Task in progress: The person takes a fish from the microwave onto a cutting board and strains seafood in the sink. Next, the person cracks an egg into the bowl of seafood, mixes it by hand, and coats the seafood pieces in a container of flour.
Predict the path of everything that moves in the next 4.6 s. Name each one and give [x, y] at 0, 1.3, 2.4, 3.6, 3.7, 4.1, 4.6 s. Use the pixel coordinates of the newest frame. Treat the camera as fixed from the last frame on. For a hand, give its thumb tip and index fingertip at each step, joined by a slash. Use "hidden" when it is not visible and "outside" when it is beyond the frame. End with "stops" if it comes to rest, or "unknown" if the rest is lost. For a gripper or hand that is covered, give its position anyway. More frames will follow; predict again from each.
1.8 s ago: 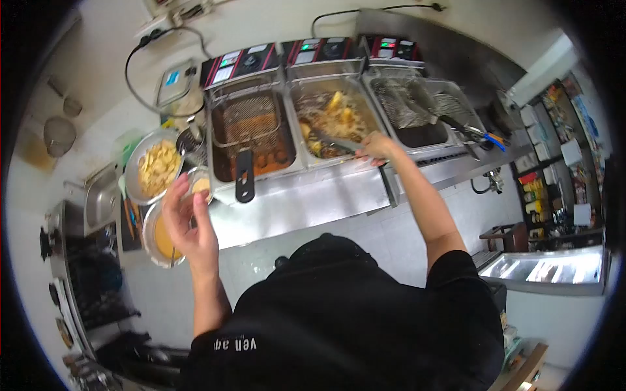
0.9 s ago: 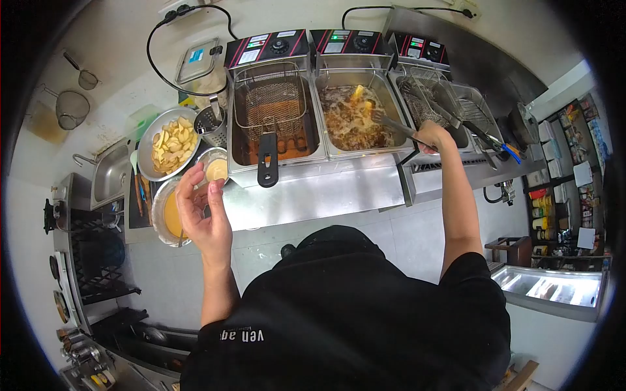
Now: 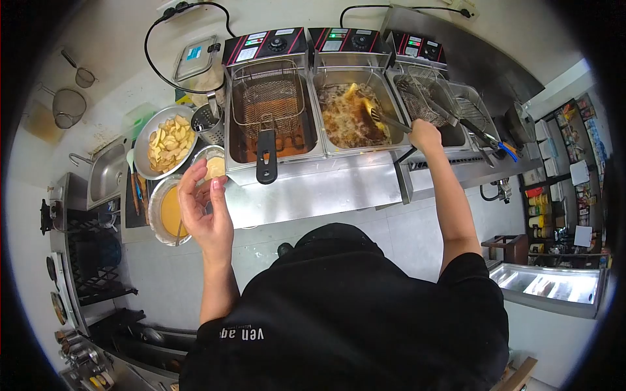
metal tongs: [392, 121] [367, 100] [372, 111] [419, 131] [425, 129] [398, 118] hidden
right hand: [413, 134]/[415, 131] [380, 107]/[381, 113] [391, 119]/[393, 112] [434, 133]/[437, 141] [437, 133]/[440, 140] [419, 127]/[421, 125] [303, 96]/[305, 87]

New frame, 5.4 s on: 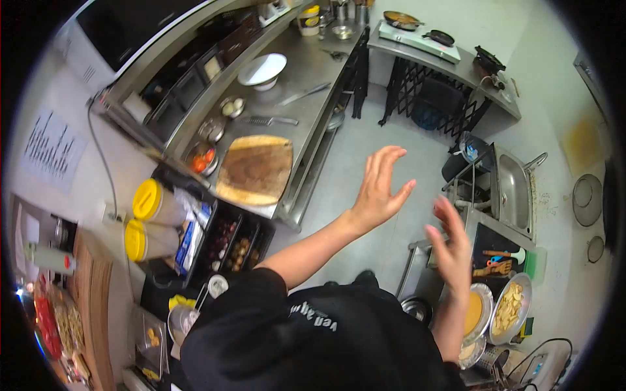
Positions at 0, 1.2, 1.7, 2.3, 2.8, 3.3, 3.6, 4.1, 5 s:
microwave door: [132, 24] [132, 24] [57, 126] [42, 165] [43, 156] [45, 144] [49, 130] [52, 115] [60, 91]
white plate of sausages and meat: hidden hidden outside [140, 26] stops
pale piece of meat: hidden hidden hidden [124, 31] [117, 37] [118, 35] [113, 34] [112, 51] [115, 46]
left hand: [409, 177]/[399, 149] outside outside [100, 63]/[62, 83] [109, 45]/[69, 68] [112, 41]/[74, 57] [113, 28]/[74, 43] [114, 26]/[75, 42] unknown
right hand: [436, 229]/[447, 203] [272, 6]/[265, 2] outside [133, 19]/[133, 18] [124, 29]/[127, 28] [125, 18]/[117, 18] [120, 16]/[115, 14] [125, 27]/[117, 31] [128, 17]/[128, 20]

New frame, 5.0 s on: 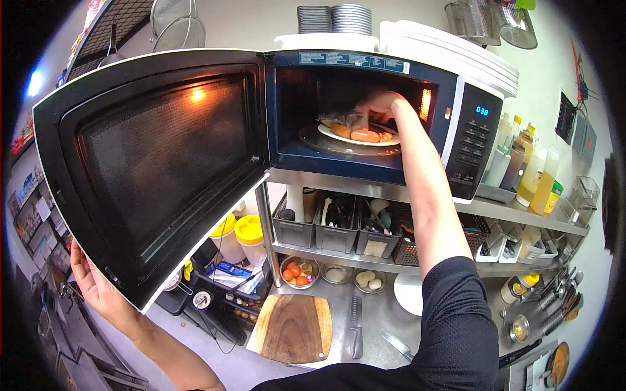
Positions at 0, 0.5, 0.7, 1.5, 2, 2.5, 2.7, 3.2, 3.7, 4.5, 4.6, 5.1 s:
whole silver fish: hidden hidden hidden hidden hidden [380, 133] [379, 133] [382, 122] [388, 147] [303, 315] [297, 325] [293, 333]
right hand: [358, 107]/[362, 108] [374, 131]/[380, 125] [372, 133]/[379, 124] [394, 123]/[390, 124] [395, 140]/[391, 133] [388, 141]/[378, 132] [382, 142]/[375, 133] [385, 116]/[378, 108] [404, 148]/[396, 135] [318, 325]/[315, 317] [314, 335]/[311, 324] [311, 346]/[311, 334]

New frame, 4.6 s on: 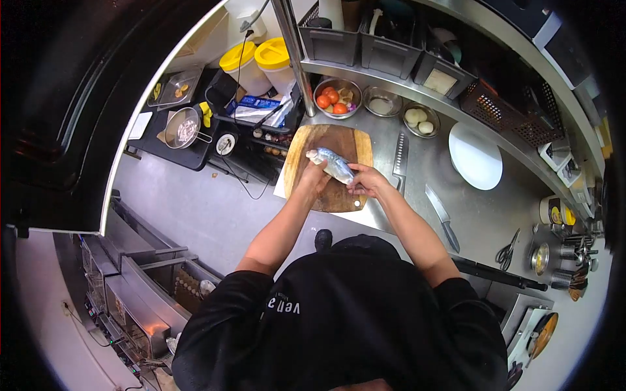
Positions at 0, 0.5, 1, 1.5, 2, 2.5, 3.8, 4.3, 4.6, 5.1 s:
left hand: [326, 158]/[326, 151] [323, 175]/[311, 162] [260, 138]/[250, 135] [149, 135]/[157, 115] [55, 188]/[55, 144] unknown
right hand: [351, 180]/[349, 165] [346, 192]/[348, 177] unknown

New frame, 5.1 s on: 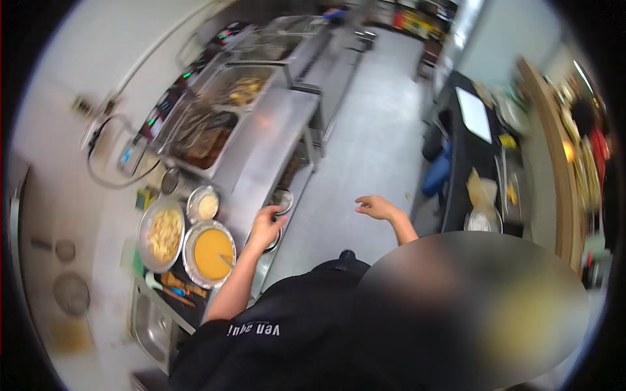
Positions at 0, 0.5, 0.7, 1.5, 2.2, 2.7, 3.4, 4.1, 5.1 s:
small steel bowl: hidden hidden hidden hidden [282, 205] [265, 230] [286, 229] [285, 234] [289, 233]
small steel bowl: hidden hidden hidden hidden hidden hidden [271, 218] [260, 241] [263, 238]
left hand: [284, 219]/[278, 209] [301, 180]/[292, 169] [297, 143]/[290, 134] [371, 107]/[369, 100] [312, 211]/[306, 209] [273, 237]/[267, 233] [287, 241]/[286, 234] [256, 248]/[247, 251] [258, 241]/[246, 239]
right hand: [356, 211]/[357, 202] [310, 123]/[304, 121] [297, 114]/[295, 116] [404, 138]/[404, 139] [335, 192]/[334, 191] [316, 237]/[315, 237] [292, 233]/[296, 227] [295, 236]/[293, 229] [300, 238]/[296, 229]

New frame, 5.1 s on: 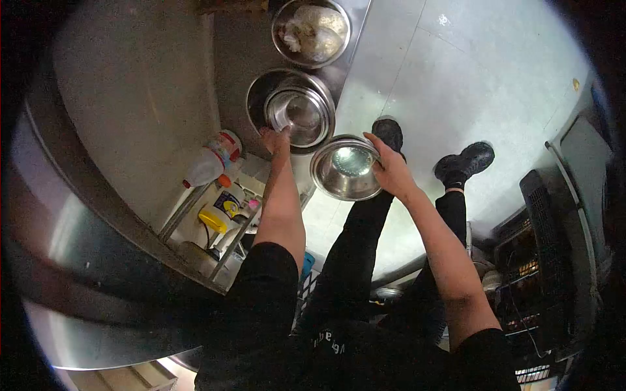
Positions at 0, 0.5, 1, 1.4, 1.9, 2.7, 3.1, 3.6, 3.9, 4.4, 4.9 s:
small steel bowl: [348, 168] [336, 150] [272, 133] hidden hidden hidden hidden hidden hidden hidden hidden
small steel bowl: [297, 117] [277, 132] [294, 203] [381, 331] [274, 375] [187, 362] outside hidden hidden hidden hidden
small steel bowl: hidden hidden hidden hidden outside [218, 388] [218, 388] hidden hidden hidden hidden
left hand: [287, 125]/[265, 127] [269, 154]/[250, 155] [289, 222]/[279, 223] [347, 326]/[326, 314] [267, 369]/[267, 363] [177, 369]/[174, 360] unknown
right hand: [379, 164]/[369, 134] [364, 150]/[364, 120] [318, 191]/[326, 152] [407, 341]/[417, 298] outside/[278, 373] [228, 368]/[222, 351] unknown

